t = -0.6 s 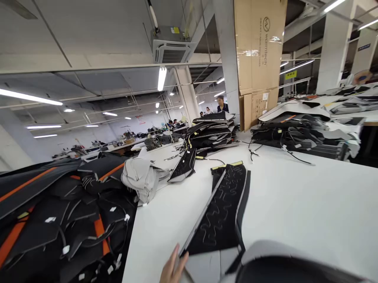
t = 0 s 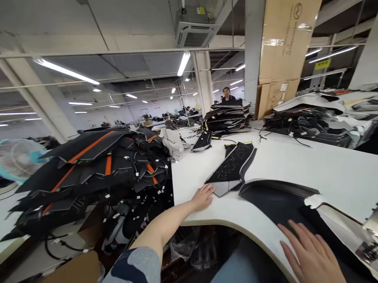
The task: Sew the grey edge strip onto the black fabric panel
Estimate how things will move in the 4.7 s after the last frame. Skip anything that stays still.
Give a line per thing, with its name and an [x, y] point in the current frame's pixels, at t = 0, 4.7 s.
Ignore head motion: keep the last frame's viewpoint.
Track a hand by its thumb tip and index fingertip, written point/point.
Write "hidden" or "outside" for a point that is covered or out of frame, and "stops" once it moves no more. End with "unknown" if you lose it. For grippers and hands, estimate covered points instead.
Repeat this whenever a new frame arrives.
black fabric panel with grey edging: [289, 216] [289, 254]
left hand: [212, 198]/[215, 188] [304, 213]/[316, 211]
right hand: [284, 253]/[280, 233] [326, 260]/[323, 263]

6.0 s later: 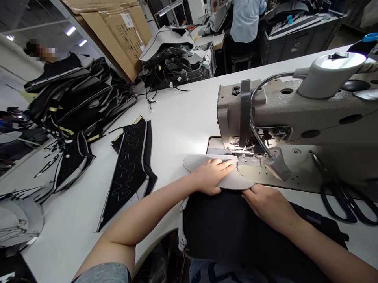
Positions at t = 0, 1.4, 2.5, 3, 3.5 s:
black fabric panel with grey edging: [236, 228] [236, 218] [238, 210] [214, 183] [209, 216]
rounded grey fabric piece: [216, 171] [218, 162] [218, 155] [212, 150] [199, 164]
left hand: [219, 188]/[234, 168] [218, 171]/[234, 163] [221, 163]/[235, 160] [184, 179]/[198, 182] [203, 178]/[215, 169]
right hand: [249, 192]/[247, 198] [250, 185]/[249, 185] [247, 179]/[245, 179] unknown

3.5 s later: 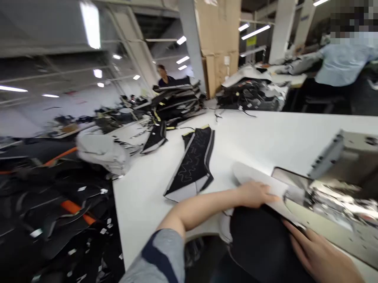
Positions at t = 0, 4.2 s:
black fabric panel with grey edging: [263, 245] [233, 182]
rounded grey fabric piece: [263, 187] [234, 153]
left hand: [265, 202]/[279, 201] [272, 234]/[283, 233]
right hand: [295, 239]/[285, 221] outside

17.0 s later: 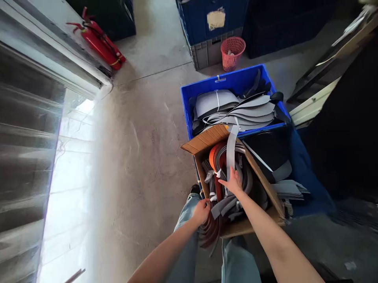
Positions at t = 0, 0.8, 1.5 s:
bundle of grey strips: [232, 169] [254, 188] hidden
bundle of orange strips: [215, 161] [219, 166] [216, 179]
right hand: [220, 180]/[231, 168] [232, 186]/[237, 185] [230, 182]/[235, 179]

